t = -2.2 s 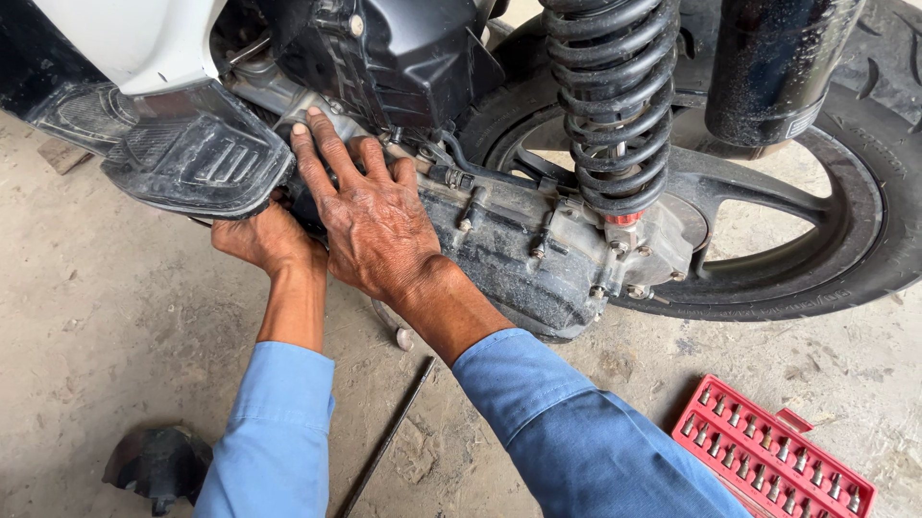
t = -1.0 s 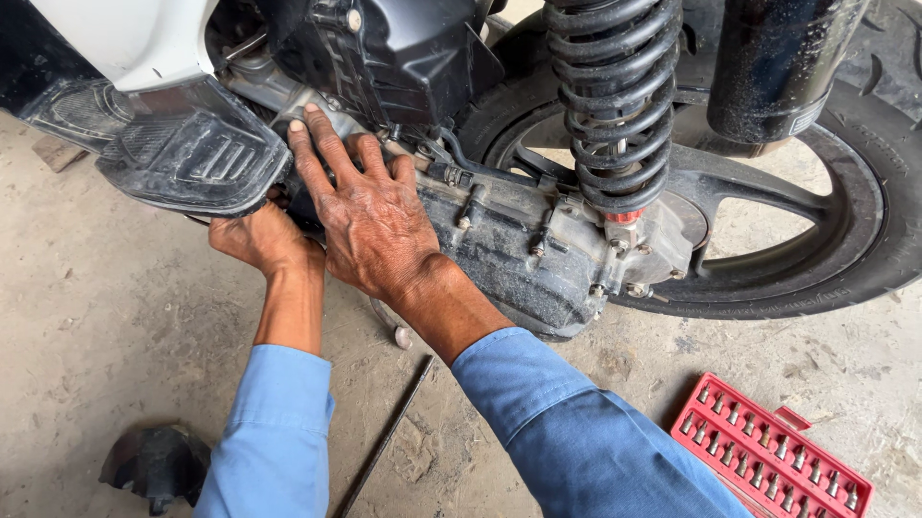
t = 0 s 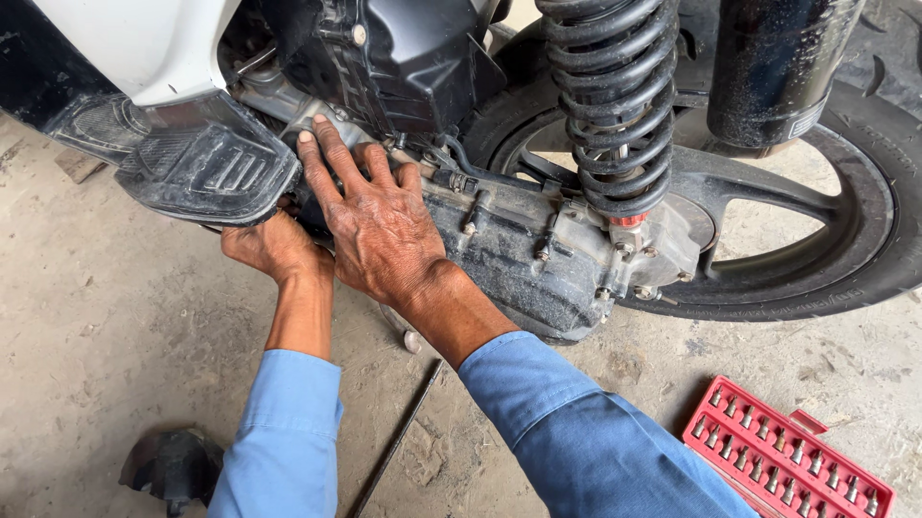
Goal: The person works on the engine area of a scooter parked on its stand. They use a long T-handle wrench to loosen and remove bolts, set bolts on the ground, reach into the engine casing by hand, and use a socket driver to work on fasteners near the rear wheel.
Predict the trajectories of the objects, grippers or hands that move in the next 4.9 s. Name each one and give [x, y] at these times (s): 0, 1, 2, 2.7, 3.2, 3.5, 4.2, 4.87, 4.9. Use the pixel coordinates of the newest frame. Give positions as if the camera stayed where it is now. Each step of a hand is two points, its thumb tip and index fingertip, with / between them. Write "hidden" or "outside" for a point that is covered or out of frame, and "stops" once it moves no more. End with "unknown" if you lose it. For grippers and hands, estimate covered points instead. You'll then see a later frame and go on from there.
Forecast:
small silver bolt: hidden hidden hidden [294, 377] [312, 380] [312, 383] [312, 391] stops
left hand: [256, 178]/[270, 181] [259, 178]/[271, 178] [261, 198]/[265, 193] [294, 376]/[293, 373] [310, 376]/[307, 375] [302, 305]/[306, 335] [299, 206]/[297, 204] [372, 248]/[318, 186] [374, 252]/[321, 188]
right hand: [351, 243]/[313, 136] [351, 237]/[313, 135] [354, 228]/[311, 132] [351, 215]/[316, 132] [353, 218]/[316, 134] [349, 219]/[318, 125] [344, 227]/[339, 109] [359, 210]/[347, 145] [361, 211]/[349, 154]

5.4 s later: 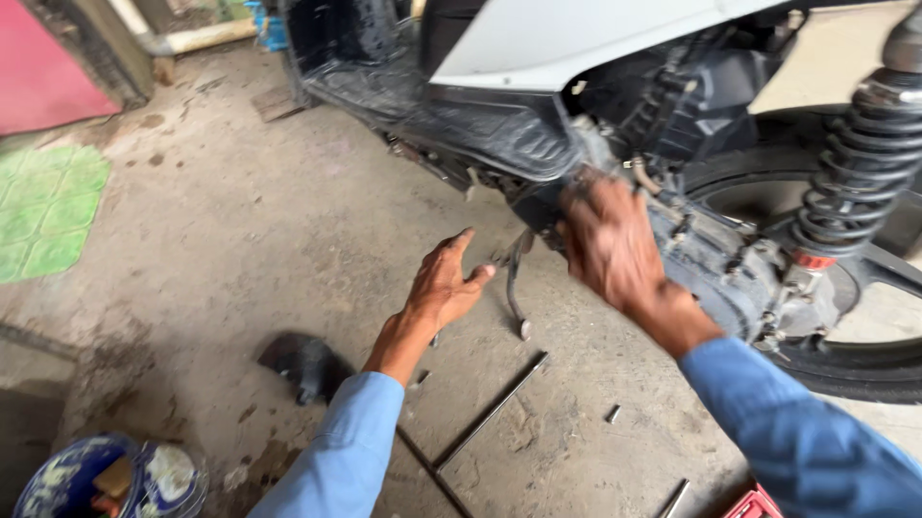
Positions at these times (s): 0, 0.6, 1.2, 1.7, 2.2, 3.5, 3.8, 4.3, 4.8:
long T-handle wrench: [488, 414] [491, 406] [477, 393] [489, 280] [501, 290] [489, 273] [490, 273] [487, 275] [486, 281]
left hand: [491, 268]/[468, 227] [476, 310]/[472, 298] [438, 283]/[425, 286] [381, 242]/[387, 266] [435, 328]/[429, 342] [456, 275]/[446, 308] [445, 297]/[456, 298] [429, 309]/[452, 309] [428, 307]/[452, 315]
right hand: [572, 228]/[570, 204] [472, 381]/[490, 408] [481, 338]/[481, 360] [512, 233]/[502, 252] [516, 242]/[505, 266] [441, 341]/[421, 345] [425, 343]/[424, 363] [424, 347]/[417, 364] [419, 349]/[405, 340]

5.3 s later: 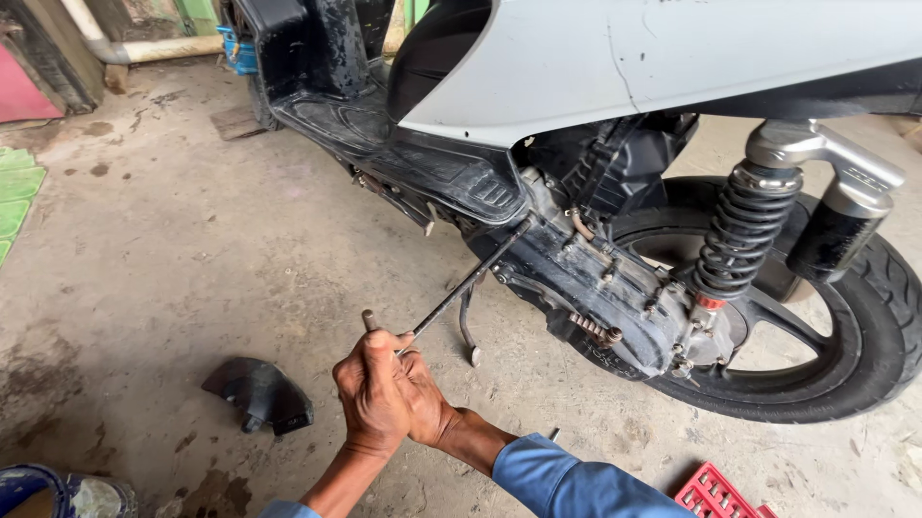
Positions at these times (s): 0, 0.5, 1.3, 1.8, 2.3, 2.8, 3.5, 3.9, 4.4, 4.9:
long T-handle wrench: [439, 307] [437, 306] [446, 298] [443, 303] [435, 305] [434, 305] [434, 305] [436, 296] [436, 280] [431, 284]
left hand: [378, 333]/[404, 346] [328, 318]/[383, 352] [405, 380]/[395, 335] [419, 354]/[399, 352] [369, 320]/[414, 353] [351, 404]/[350, 304] [412, 334]/[394, 297] [445, 338]/[431, 271] [428, 317]/[429, 279] [432, 314]/[426, 280]
right hand: [374, 358]/[365, 385] [365, 347]/[350, 367] [428, 298]/[415, 327] [460, 270]/[450, 287] [462, 269]/[445, 283] [451, 269]/[441, 288] [436, 268]/[442, 300] [432, 264]/[441, 297] [456, 253]/[439, 263] [451, 254]/[444, 270]

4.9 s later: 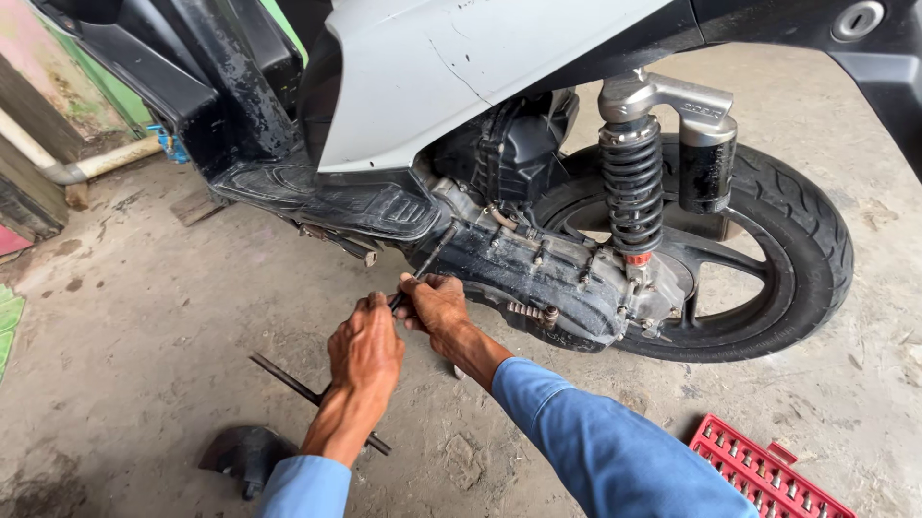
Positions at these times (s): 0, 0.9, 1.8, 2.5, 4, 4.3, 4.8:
left hand: [395, 336]/[380, 305] [400, 326]/[388, 294] [386, 322]/[369, 320] [389, 322]/[379, 322] [401, 317]/[391, 318] [409, 319]/[399, 321] [390, 334]/[376, 334]
right hand: [402, 275]/[401, 291] [399, 274]/[411, 300] [406, 277]/[407, 293] [417, 275]/[406, 282] [406, 272]/[419, 292] [419, 272]/[427, 295] [415, 288]/[412, 300]

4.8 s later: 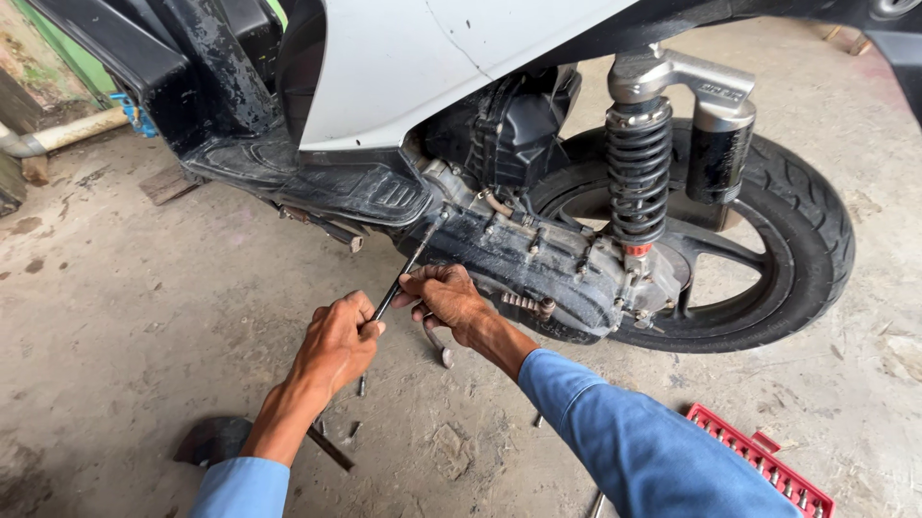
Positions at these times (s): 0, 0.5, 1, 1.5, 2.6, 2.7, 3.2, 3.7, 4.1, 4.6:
long T-handle wrench: [377, 315] [366, 375] [391, 453] [413, 458] [434, 452] [439, 447] [439, 447] hidden hidden hidden
black-handled socket driver: hidden hidden hidden outside hidden hidden [606, 470] [502, 424] [494, 409] [492, 409]
left hand: [377, 324]/[362, 324] [373, 378]/[361, 376] [401, 460]/[390, 426] [406, 478]/[395, 449] [438, 491]/[428, 446] [465, 481]/[460, 460] [624, 466]/[625, 464] [534, 385]/[539, 401] [524, 370]/[532, 388] [522, 370]/[530, 386]
right hand: [404, 276]/[400, 289] [417, 309]/[416, 315] [463, 345]/[458, 347] [747, 505]/[754, 515] outside outside [635, 463]/[625, 451] [746, 517]/outside outside outside

